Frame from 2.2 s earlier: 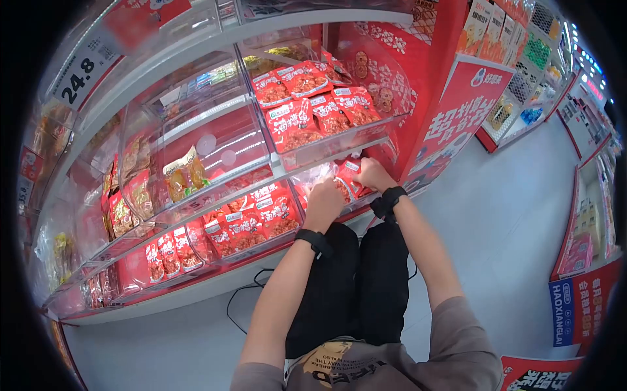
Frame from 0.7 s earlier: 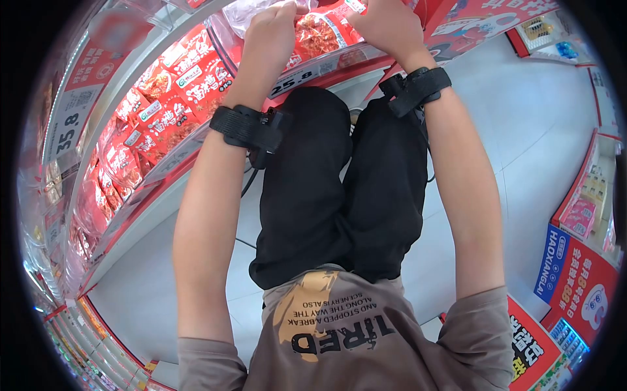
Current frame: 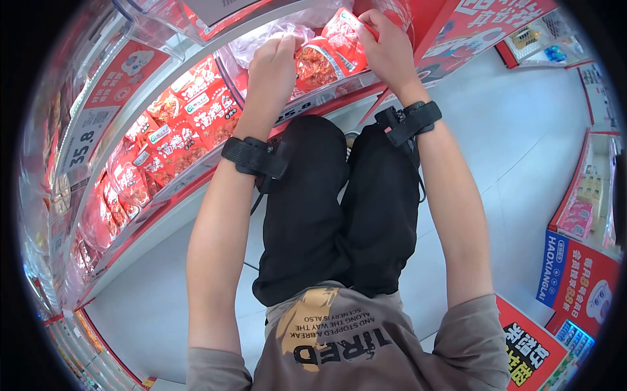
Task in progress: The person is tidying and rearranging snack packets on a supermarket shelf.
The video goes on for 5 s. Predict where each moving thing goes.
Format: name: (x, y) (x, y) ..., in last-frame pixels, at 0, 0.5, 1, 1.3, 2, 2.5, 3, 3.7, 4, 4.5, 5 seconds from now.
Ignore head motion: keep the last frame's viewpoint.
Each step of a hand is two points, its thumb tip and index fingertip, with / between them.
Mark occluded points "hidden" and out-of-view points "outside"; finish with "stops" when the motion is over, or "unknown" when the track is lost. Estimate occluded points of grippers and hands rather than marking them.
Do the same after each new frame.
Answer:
red fish snack packet: (347, 39) (377, 34) (413, 117) (380, 153) (280, 158) (319, 182) (330, 190) (339, 184) (364, 181) (374, 191) (365, 187)
left hand: (288, 39)/(298, 41) (324, 58)/(312, 24) (352, 169)/(334, 105) (348, 213)/(370, 162) (249, 215)/(288, 168) (284, 225)/(318, 185) (291, 228)/(328, 188) (312, 220)/(340, 190) (343, 234)/(355, 197) (345, 253)/(361, 222) (329, 257)/(349, 219)
right hand: (356, 27)/(360, 22) (426, 35)/(424, 29) (510, 111)/(489, 86) (498, 133)/(472, 103) (408, 189)/(391, 169) (386, 211)/(365, 194) (394, 207)/(375, 201) (398, 190)/(376, 186) (418, 181)/(400, 179) (431, 183)/(405, 163) (422, 183)/(402, 158)

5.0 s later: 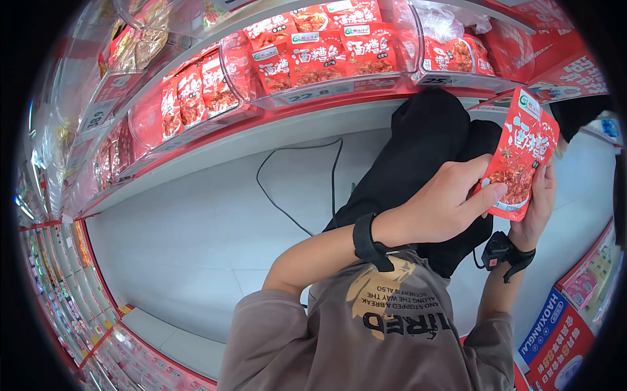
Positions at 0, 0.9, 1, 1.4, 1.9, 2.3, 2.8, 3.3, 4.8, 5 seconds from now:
red fish snack packet: (519, 154) (508, 150) (510, 150) (509, 152) (507, 156) (508, 157) (508, 160) (509, 177) hidden hidden
left hand: (505, 191)/(509, 172) (493, 181)/(496, 170) (493, 180)/(495, 170) (489, 179)/(491, 169) (493, 185)/(496, 175) (494, 187)/(498, 173) (495, 186)/(495, 180) (492, 189)/(497, 177) (477, 58)/(473, 44) (470, 60)/(460, 36)
right hand: (545, 168)/(534, 148) (533, 159)/(520, 142) (535, 159)/(520, 140) (538, 165)/(516, 144) (539, 169)/(518, 145) (535, 170)/(518, 145) (535, 181)/(522, 150) (538, 205)/(514, 167) unknown

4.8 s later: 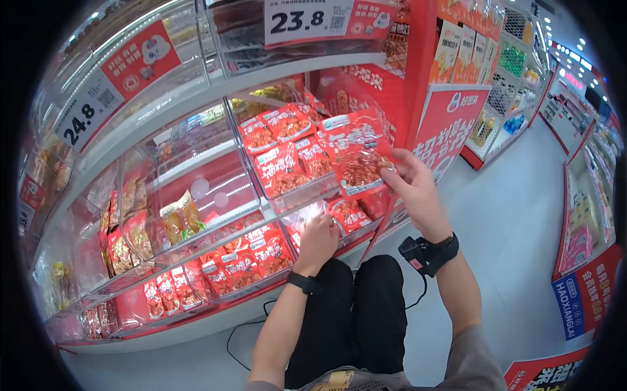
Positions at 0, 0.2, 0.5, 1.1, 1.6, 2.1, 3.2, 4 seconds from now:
red fish snack packet: (357, 152) (331, 134) (339, 131) (337, 140) (333, 139) (342, 142) stops
red fish snack packet: hidden hidden (327, 225) (329, 225) (331, 227) (356, 226) (358, 264) (353, 265)
left hand: (334, 228)/(330, 218) (332, 230)/(322, 215) (330, 231)/(319, 218) (329, 231)/(319, 223) (333, 228)/(323, 224) (344, 232)/(339, 228) (357, 279)/(357, 267) (353, 278)/(351, 267)
right hand: (387, 167)/(381, 156) (358, 137)/(356, 127) (358, 130)/(359, 122) (319, 161)/(321, 141) (329, 164)/(329, 126) (387, 225)/(389, 204) (395, 247)/(380, 235) (361, 262)/(358, 258)

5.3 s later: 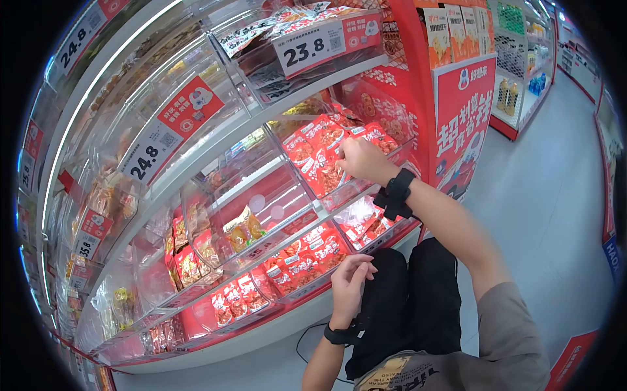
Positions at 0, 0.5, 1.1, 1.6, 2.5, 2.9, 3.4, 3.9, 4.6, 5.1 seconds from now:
red fish snack packet: (328, 147) (323, 174) stops
red fish snack packet: hidden hidden (370, 217) (401, 221) (344, 289) (337, 292) (345, 295) (351, 291) (367, 239) (346, 150)
red fish snack packet: hidden hidden hidden (429, 228) (364, 302) (347, 311) (327, 293) (342, 286) (363, 292) (358, 296)
left hand: (364, 267)/(371, 259) (371, 261)/(377, 258) (369, 269)/(376, 265) (387, 265)/(384, 253) (338, 284)/(344, 278) (325, 289)/(332, 287) (324, 287)/(330, 285) (341, 285)/(346, 281) (339, 285)/(346, 282) (332, 288)/(338, 282)
right hand: (343, 160)/(348, 158) (391, 208)/(390, 205) (378, 206)/(384, 205) (433, 204)/(437, 205) (397, 283)/(390, 278) (377, 286)/(371, 282) (382, 307)/(379, 301) (386, 297)/(384, 295) (405, 238)/(402, 238) (365, 148)/(373, 140)

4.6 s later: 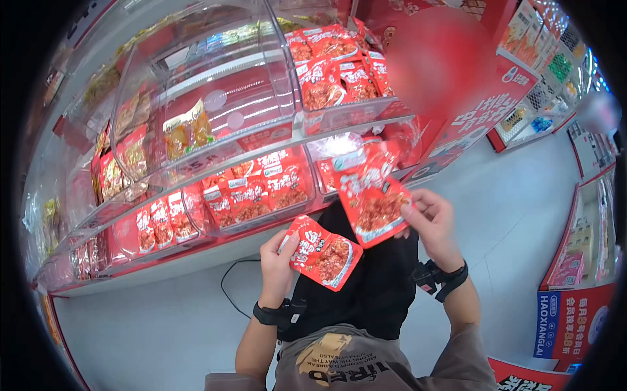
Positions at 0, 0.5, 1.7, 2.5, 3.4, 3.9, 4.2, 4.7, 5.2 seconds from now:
red fish snack packet: (372, 194) (369, 66) (375, 66) (375, 66) hidden hidden hidden hidden hidden
red fish snack packet: (321, 252) (314, 254) (405, 107) hidden hidden hidden hidden hidden hidden
left hand: (294, 235)/(303, 232) (284, 236)/(293, 230) (305, 240)/(318, 237) (290, 250)/(300, 250) (285, 261)/(294, 261) (282, 267)/(291, 266) (277, 266)/(285, 264) (276, 266)/(284, 265) (289, 269)/(298, 269)
right hand: (404, 206)/(398, 203) (384, 78)/(395, 74) (450, 131)/(433, 130) (348, 37)/(342, 28) (370, 166)/(364, 141) (367, 160)/(363, 143) (368, 161)/(365, 143) (373, 147)/(365, 132) (398, 151)/(395, 145)

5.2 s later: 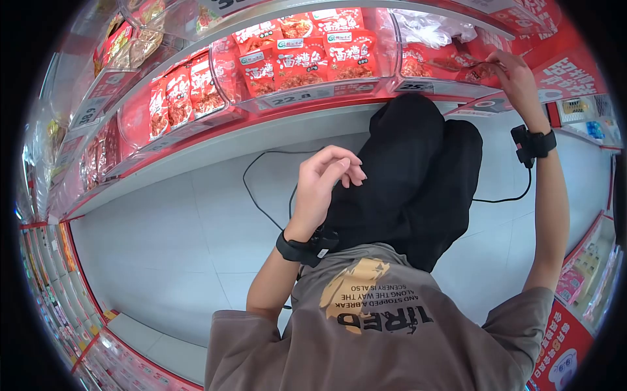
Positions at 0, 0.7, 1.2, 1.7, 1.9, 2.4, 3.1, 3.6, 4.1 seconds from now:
pair of red fish snack packets: (467, 68) (448, 206) (411, 204) (399, 194) (392, 198) (389, 197) (388, 202) (387, 189) (375, 179)
red fish snack packet: (414, 64) (414, 64) (414, 64) (414, 64) (414, 64) (418, 62) (437, 58) (493, 122) (444, 186)
left hand: (345, 160)/(357, 162) (408, 221)/(431, 168) (419, 212)/(415, 186) (397, 197)/(392, 178) (388, 202)/(384, 183) (383, 198)/(380, 181) (383, 204)/(379, 186) (382, 192)/(378, 176) (391, 181)/(385, 162)
right hand: (495, 64)/(493, 57) (484, 184)/(483, 176) (433, 178)/(432, 167) (476, 97)/(472, 92) (454, 60)/(454, 53) (417, 60)/(428, 53) (445, 46)/(443, 48) (509, 112)/(501, 95) (456, 179)/(455, 148)

